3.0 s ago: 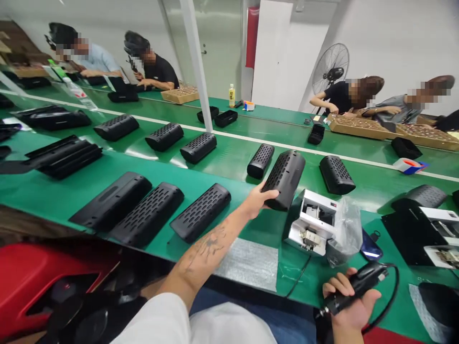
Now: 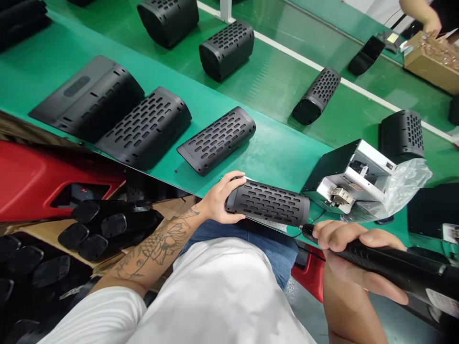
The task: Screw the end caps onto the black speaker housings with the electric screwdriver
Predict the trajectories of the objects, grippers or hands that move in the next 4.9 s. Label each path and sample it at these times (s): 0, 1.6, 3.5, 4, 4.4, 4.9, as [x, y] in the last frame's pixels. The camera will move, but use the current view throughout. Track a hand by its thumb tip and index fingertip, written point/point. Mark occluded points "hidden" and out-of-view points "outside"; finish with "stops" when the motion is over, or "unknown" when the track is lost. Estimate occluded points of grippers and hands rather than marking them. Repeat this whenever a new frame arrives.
black electric screwdriver: [391, 267] outside hidden hidden hidden [355, 267]
curved black perforated panel: [144, 127] [144, 127] [67, 62] [96, 96] [122, 110] [133, 119]
left hand: [242, 218]/[246, 181] [242, 218]/[245, 182] [76, 116]/[9, 51] [92, 144]/[55, 94] [122, 142]/[97, 109] [127, 147]/[105, 127]
right hand: [406, 307]/[358, 246] outside/[435, 196] unknown

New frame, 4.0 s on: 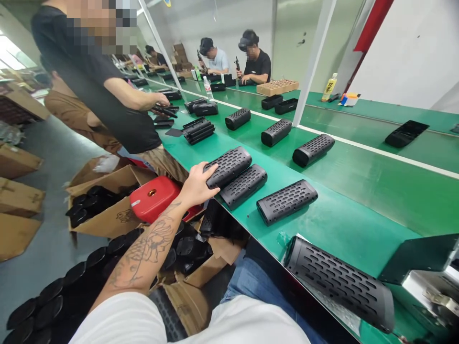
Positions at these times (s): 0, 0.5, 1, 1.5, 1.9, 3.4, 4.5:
black perforated speaker housing: [339, 282] [339, 282] [339, 282] [336, 273] [337, 272] [331, 270] [339, 291]
curved black perforated panel: [228, 166] [235, 173] [238, 178] [234, 179] stops
left hand: [218, 188]/[216, 166] [231, 190]/[225, 171] [232, 193]/[223, 180] [309, 278]/[315, 249] [308, 283]/[314, 249] [311, 292]/[313, 243] outside

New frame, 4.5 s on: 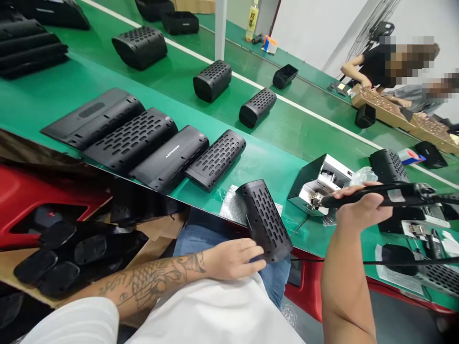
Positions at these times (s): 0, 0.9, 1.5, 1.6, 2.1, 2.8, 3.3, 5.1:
black electric screwdriver: [384, 196] [359, 236] [348, 236] [352, 237] [370, 199] [358, 242] [351, 249] hidden
black perforated speaker housing: [264, 220] [260, 204] stops
left hand: [251, 263]/[263, 261] [261, 221]/[277, 192] [261, 221]/[277, 192] [263, 223]/[278, 192] [255, 226]/[269, 191] [290, 230]/[291, 223] [286, 233]/[288, 234] [270, 221]/[277, 221]
right hand: [377, 189]/[364, 188] [361, 252]/[330, 218] [336, 255]/[313, 226] [346, 254]/[319, 224] [370, 194]/[352, 192] [378, 286]/[423, 279] [353, 278]/[421, 277] unknown

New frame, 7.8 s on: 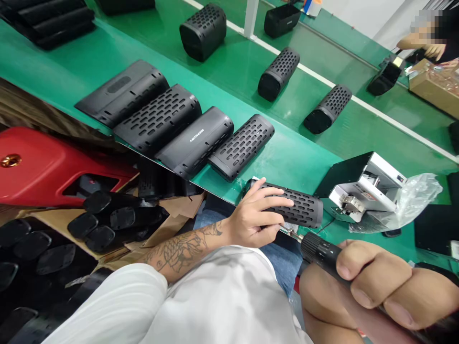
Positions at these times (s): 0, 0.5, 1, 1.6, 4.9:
black electric screwdriver: hidden [349, 282] [334, 271] [289, 241] hidden
black perforated speaker housing: [285, 204] [279, 205] [278, 206] [272, 202] [221, 89]
left hand: [275, 225]/[281, 229] [266, 224]/[275, 226] [256, 221]/[271, 190] [256, 215]/[269, 190] [186, 89]/[216, 73]

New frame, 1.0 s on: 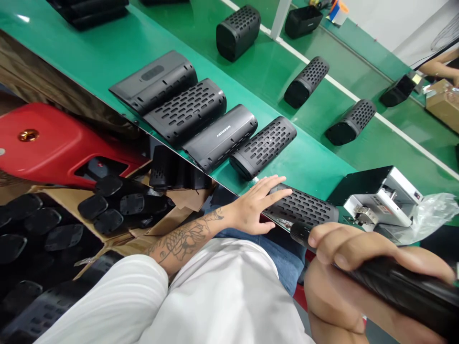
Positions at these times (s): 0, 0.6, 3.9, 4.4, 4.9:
black electric screwdriver: [380, 275] [337, 242] hidden hidden [401, 264]
black perforated speaker housing: [300, 208] [291, 204] [248, 88] [240, 89] [242, 87]
black perforated speaker housing: [306, 81] [306, 81] [306, 81] [306, 81] [355, 76]
left hand: [272, 221]/[294, 192] [271, 215]/[288, 192] [216, 84]/[245, 71] [243, 86]/[260, 81] [346, 109]/[332, 95]
right hand: [437, 343]/[407, 264] [327, 264]/[300, 222] unknown

